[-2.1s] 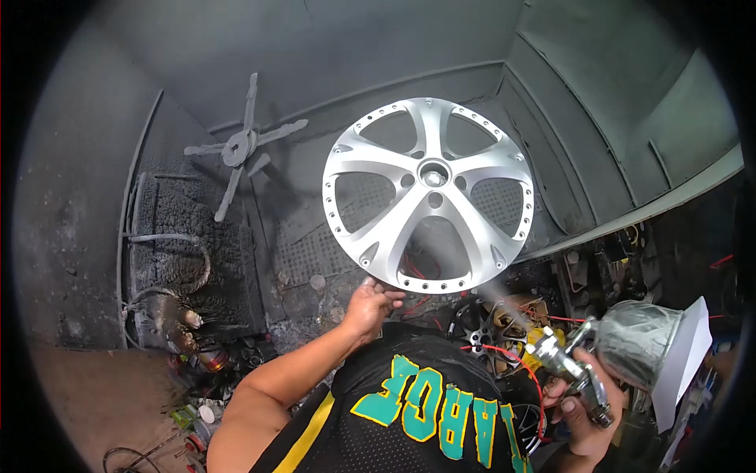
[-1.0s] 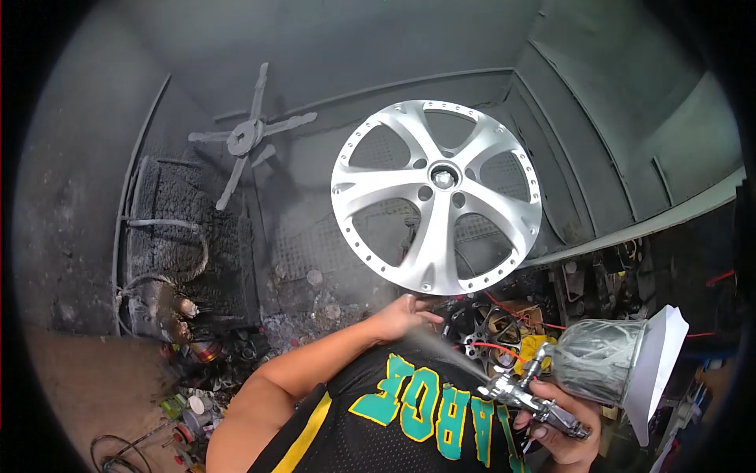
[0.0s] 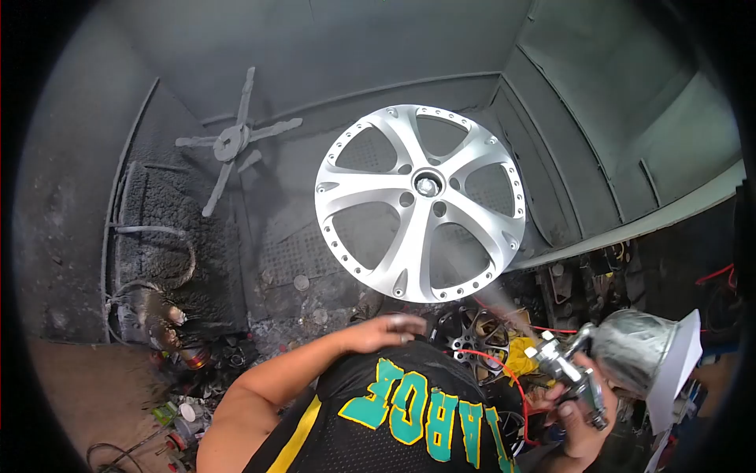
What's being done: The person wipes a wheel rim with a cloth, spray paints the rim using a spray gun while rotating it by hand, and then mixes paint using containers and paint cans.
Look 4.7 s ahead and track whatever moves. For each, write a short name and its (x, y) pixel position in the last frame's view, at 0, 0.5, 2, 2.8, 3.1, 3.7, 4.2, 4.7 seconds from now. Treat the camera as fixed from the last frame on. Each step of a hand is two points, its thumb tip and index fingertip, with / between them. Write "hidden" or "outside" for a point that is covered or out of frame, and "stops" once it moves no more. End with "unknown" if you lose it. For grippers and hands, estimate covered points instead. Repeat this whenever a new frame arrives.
spray gun with paint cup and paper filter: (605, 367) (615, 318) (627, 369) (651, 327) (647, 322) (625, 348) (632, 369) (629, 385)
left hand: (403, 334)/(419, 323) (322, 257)/(330, 229) (391, 320)/(399, 296) (346, 279)/(350, 256) (356, 293)/(358, 267) (362, 298)/(364, 276) (399, 329)/(411, 303) (359, 291)/(362, 267)
right hand: (564, 405)/(580, 355) (579, 381)/(577, 313) (594, 403)/(601, 363) (617, 374)/(626, 318) (610, 362)/(628, 304) (581, 402)/(602, 339) (591, 417)/(609, 360) (593, 428)/(608, 379)

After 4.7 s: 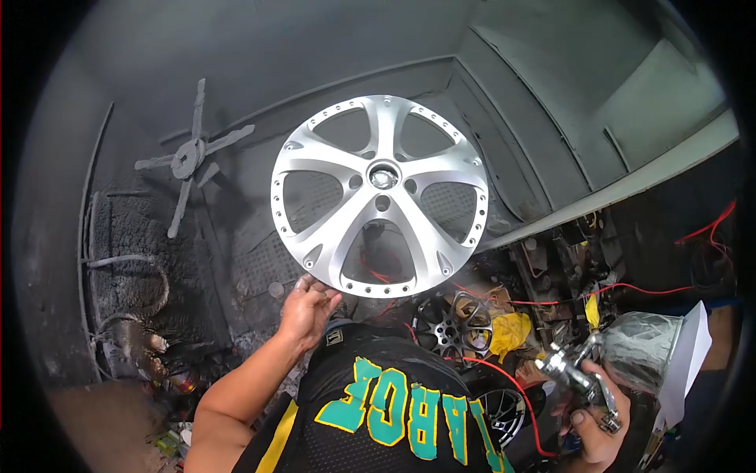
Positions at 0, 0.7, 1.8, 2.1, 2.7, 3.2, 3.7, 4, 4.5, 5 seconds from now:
silver five-spoke wheel rim: (382, 189) (385, 190) (392, 187) (384, 186) (392, 187) (388, 188) (392, 186) (401, 187) stops
spray gun with paint cup and paper filter: (614, 367) (626, 347) (600, 325) (622, 304) (616, 292) (610, 283) (611, 301) (617, 298) (553, 331) (461, 358)
left hand: (326, 297)/(326, 271) (369, 344)/(386, 335) (361, 318)/(359, 284) (376, 342)/(394, 331) (349, 296)/(345, 276) (362, 308)/(356, 283) (397, 323)/(399, 295) (418, 324)/(425, 300) (412, 350)/(414, 340) (340, 396)/(336, 390)
right hand: (579, 415)/(591, 360) (592, 396)/(604, 340) (573, 386)/(570, 326) (586, 357)/(592, 300) (590, 346)/(592, 287) (586, 334)/(588, 279) (585, 352)/(585, 297) (597, 355)/(595, 297) (512, 356)/(517, 322) (440, 392)/(432, 371)

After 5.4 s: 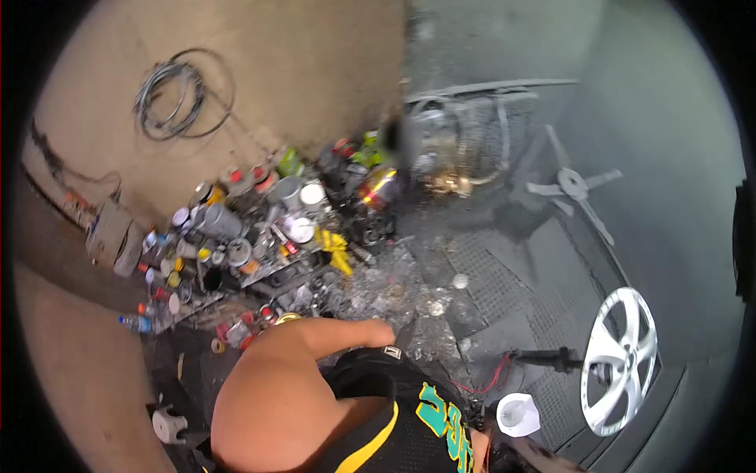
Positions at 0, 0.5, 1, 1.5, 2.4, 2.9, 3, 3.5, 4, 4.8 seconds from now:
spray gun with paint cup and paper filter: (508, 417) (469, 373) (469, 326) (479, 248) (455, 122) stops
gray plastic mixing cup: (220, 222) (220, 222) (220, 222) (220, 222) (220, 222) (222, 215) (220, 212) (362, 159) (492, 158) (497, 92)
left hand: (379, 345)/(381, 344) (295, 348)/(294, 346) (328, 391)/(327, 389) (316, 367)/(313, 368) (239, 228)/(219, 237) (230, 209)/(211, 217) (230, 208)/(209, 214) (350, 169)/(333, 141) (413, 196)/(424, 201) (424, 203)/(430, 208)
right hand: (461, 437)/(466, 425) (439, 391)/(443, 384) (445, 353)/(447, 342) (446, 267)/(448, 256) (444, 102)/(434, 110) (425, 159)/(442, 146) (417, 154)/(433, 145) (359, 193)/(367, 159) (477, 171)/(503, 151) (507, 106)/(504, 71)

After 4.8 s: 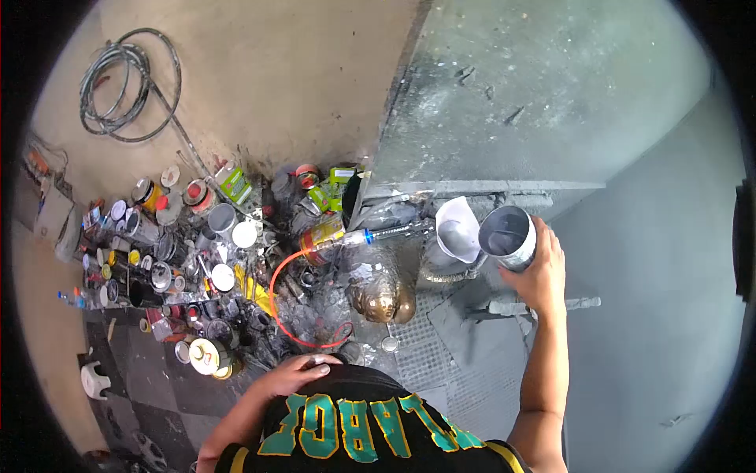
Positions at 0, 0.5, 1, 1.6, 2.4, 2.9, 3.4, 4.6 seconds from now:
gray plastic mixing cup: (507, 238) (523, 229) (326, 279) (145, 258) (184, 159) (214, 160) stops
open paint can with stir stick: (142, 227) (142, 227) (142, 227) (142, 227) (142, 227) (142, 227) (140, 224) (341, 325)
left hand: (330, 372)/(341, 366) (331, 370)/(341, 363) (261, 319)/(252, 265) (143, 279)/(133, 235) (185, 160)/(169, 148) (169, 163)/(166, 164) (142, 215)/(120, 220) (298, 342)/(340, 269)
right hand: (507, 271)/(535, 218) (512, 261)/(540, 217) (304, 317)/(326, 256) (235, 305)/(231, 267) (280, 334)/(294, 307) (305, 344)/(317, 319) (298, 331)/(304, 306) (321, 357)/(346, 281)

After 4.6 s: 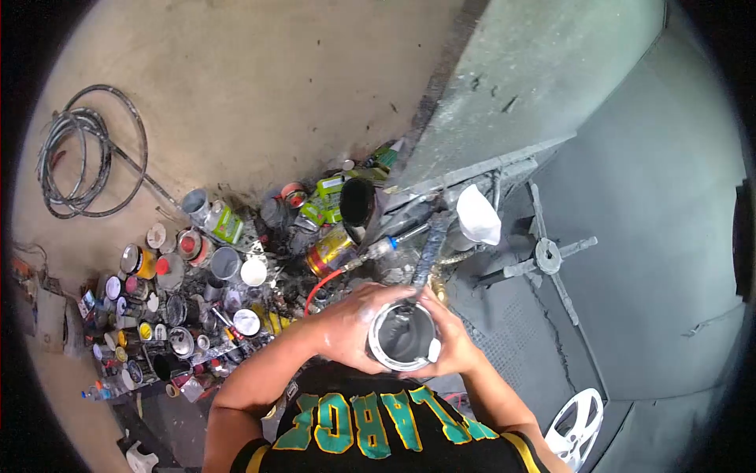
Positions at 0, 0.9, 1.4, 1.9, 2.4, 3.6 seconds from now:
open paint can with stir stick: (403, 336) (533, 222) (515, 208) (513, 201) (497, 252) (142, 294)
left hand: (385, 368)/(409, 291) (366, 377)/(382, 368) (358, 384)/(374, 370) (354, 384)/(373, 373) (328, 373)/(329, 357) (146, 298)/(120, 294)
right hand: (404, 372)/(413, 299) (532, 252)/(543, 195) (519, 238)/(513, 183) (524, 233)/(513, 174) (501, 279)/(538, 185) (297, 355)/(299, 336)

